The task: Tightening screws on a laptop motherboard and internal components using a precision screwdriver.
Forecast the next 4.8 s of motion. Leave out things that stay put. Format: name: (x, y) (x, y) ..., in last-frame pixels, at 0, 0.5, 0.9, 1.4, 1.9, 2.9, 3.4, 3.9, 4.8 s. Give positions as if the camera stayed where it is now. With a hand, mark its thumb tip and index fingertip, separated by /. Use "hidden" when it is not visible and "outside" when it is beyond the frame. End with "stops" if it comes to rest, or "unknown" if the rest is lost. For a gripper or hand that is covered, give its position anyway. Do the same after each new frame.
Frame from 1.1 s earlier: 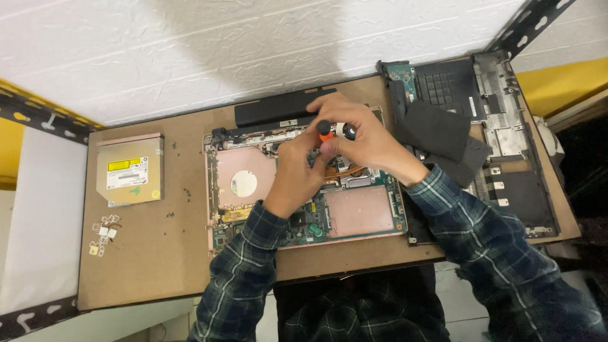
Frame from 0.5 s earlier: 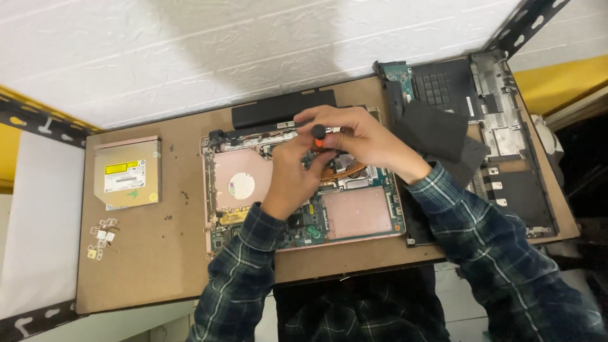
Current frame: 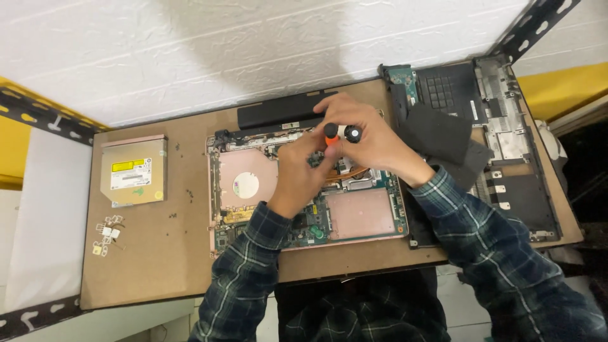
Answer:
orange and black precision screwdriver: (331, 140) (328, 138) (329, 136) (329, 136) (326, 135) (295, 128) (236, 123) (160, 161) (148, 265)
left hand: (346, 143)/(337, 144) (343, 149)/(333, 144) (352, 153)/(336, 142) (349, 153)/(337, 143) (339, 146)/(335, 141) (314, 134)/(309, 123) (254, 118)/(248, 109) (190, 152)/(186, 137) (165, 266)/(166, 252)
right hand: (320, 156)/(316, 141) (317, 148)/(315, 130) (322, 143)/(313, 134) (321, 143)/(314, 136) (322, 135)/(316, 130) (336, 127)/(331, 118) (338, 167)/(337, 166) (335, 174)/(338, 171) (332, 191)/(334, 169)

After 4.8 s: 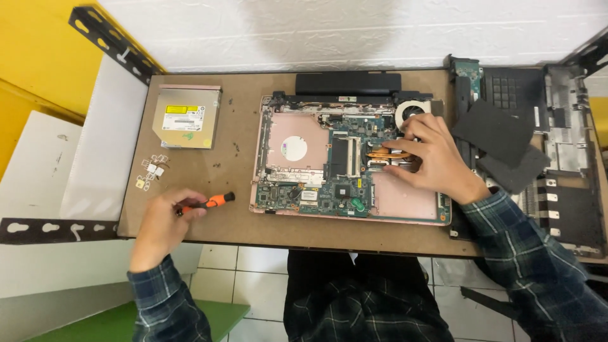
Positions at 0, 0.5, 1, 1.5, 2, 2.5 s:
left hand: (206, 212)/(208, 199) (202, 184)/(201, 178) (227, 174)/(224, 168) (375, 196)/(362, 162) (393, 210)/(368, 163) (371, 212)/(345, 167)
right hand: (382, 169)/(388, 148) (382, 167)/(387, 148) (382, 166)/(388, 147) (399, 171)/(396, 159) (404, 210)/(402, 203) (382, 210)/(383, 208)

